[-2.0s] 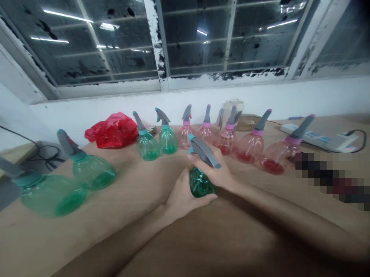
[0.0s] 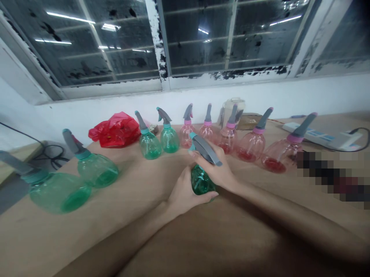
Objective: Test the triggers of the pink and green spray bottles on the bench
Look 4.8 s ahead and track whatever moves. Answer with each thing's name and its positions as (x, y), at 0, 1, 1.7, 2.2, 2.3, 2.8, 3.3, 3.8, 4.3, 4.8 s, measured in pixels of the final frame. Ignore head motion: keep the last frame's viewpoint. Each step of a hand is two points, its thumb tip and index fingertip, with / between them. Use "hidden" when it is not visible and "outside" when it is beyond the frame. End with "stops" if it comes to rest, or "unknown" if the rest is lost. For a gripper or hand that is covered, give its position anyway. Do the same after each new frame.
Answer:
green spray bottle: (202, 174) (203, 175) (203, 174) (203, 175) (204, 175) (172, 184) (138, 180) (126, 161) (125, 153) (125, 153)
left hand: (215, 194)/(200, 161) (217, 196)/(201, 163) (216, 195)/(202, 163) (216, 194)/(201, 162) (217, 194)/(201, 163) (181, 201)/(170, 176) (141, 204)/(128, 179) (119, 219)/(120, 207) (122, 221)/(124, 211) (122, 220)/(124, 209)
right hand: (192, 154)/(197, 154) (192, 154)/(192, 155) (193, 155)/(192, 151) (191, 155)/(191, 153) (192, 154)/(192, 155) (163, 192)/(168, 162) (133, 187)/(141, 165) (117, 163)/(129, 146) (117, 159)/(129, 147) (140, 139)/(151, 135)

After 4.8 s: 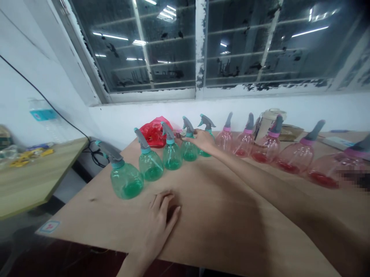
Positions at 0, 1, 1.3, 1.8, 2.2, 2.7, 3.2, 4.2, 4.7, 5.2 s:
green spray bottle: (190, 145) (252, 180) (278, 182) (259, 174) (259, 174) (261, 176) (261, 175) (264, 177) stops
left hand: (177, 208)/(176, 199) (263, 198)/(243, 172) (289, 205)/(267, 174) (272, 195)/(252, 164) (272, 196)/(252, 164) (275, 197)/(255, 165) (275, 196)/(256, 165) (279, 201)/(256, 167) stops
right hand: (186, 138)/(192, 135) (259, 175)/(257, 169) (282, 178)/(272, 152) (249, 152)/(244, 146) (251, 153)/(248, 153) (255, 152)/(248, 150) (254, 154)/(247, 147) (257, 152)/(253, 156) (259, 154)/(256, 151) (259, 157)/(252, 148)

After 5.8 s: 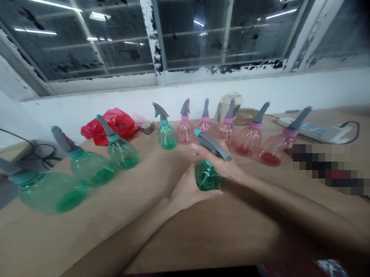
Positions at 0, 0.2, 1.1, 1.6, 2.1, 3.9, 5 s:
green spray bottle: (208, 171) (207, 171) (207, 171) (210, 173) (209, 173) (186, 168) (143, 147)
right hand: (194, 147)/(194, 151) (194, 151)/(194, 149) (195, 153)/(193, 146) (196, 150)/(197, 154) (197, 153)/(194, 143) (183, 171)/(186, 156) (136, 151)/(158, 142)

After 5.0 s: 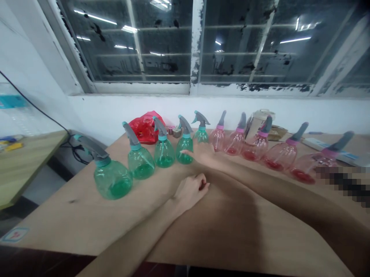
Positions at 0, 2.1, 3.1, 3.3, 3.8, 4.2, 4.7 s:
green spray bottle: (201, 135) (249, 181) stops
right hand: (180, 149)/(194, 143) (253, 186)/(259, 185) (243, 159)/(240, 155) (243, 157)/(243, 159) (248, 159)/(241, 148) (248, 159)/(240, 148) (247, 157)/(242, 154)

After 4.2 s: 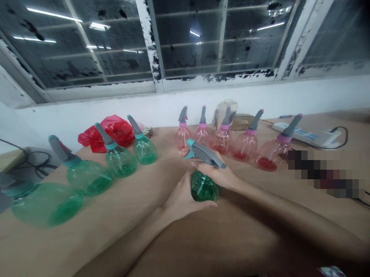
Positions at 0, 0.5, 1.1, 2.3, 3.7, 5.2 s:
right hand: (191, 164)/(182, 153) (186, 163)/(186, 159) (189, 163)/(188, 157) (188, 164)/(196, 164) (186, 168)/(189, 163) (189, 164)/(193, 163)

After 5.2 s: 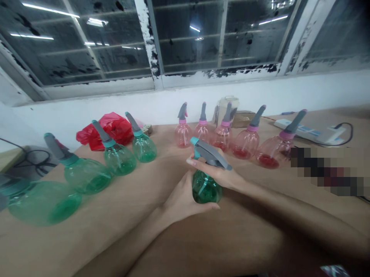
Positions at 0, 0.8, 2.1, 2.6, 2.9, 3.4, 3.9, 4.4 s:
green spray bottle: (206, 183) (206, 183) (170, 145) (165, 140) stops
pink spray bottle: (183, 132) (183, 132) (183, 132) (183, 132) (183, 132) (183, 132) (183, 136) (183, 139)
left hand: (219, 209)/(203, 162) (217, 207)/(205, 162) (177, 168)/(172, 164) (182, 173)/(179, 168) (182, 173)/(179, 168) (182, 174)/(180, 168) (183, 174)/(182, 169) (180, 169)/(177, 163)
right hand: (189, 162)/(192, 161) (189, 163)/(191, 155) (169, 148)/(172, 143) (157, 144)/(163, 142) unknown

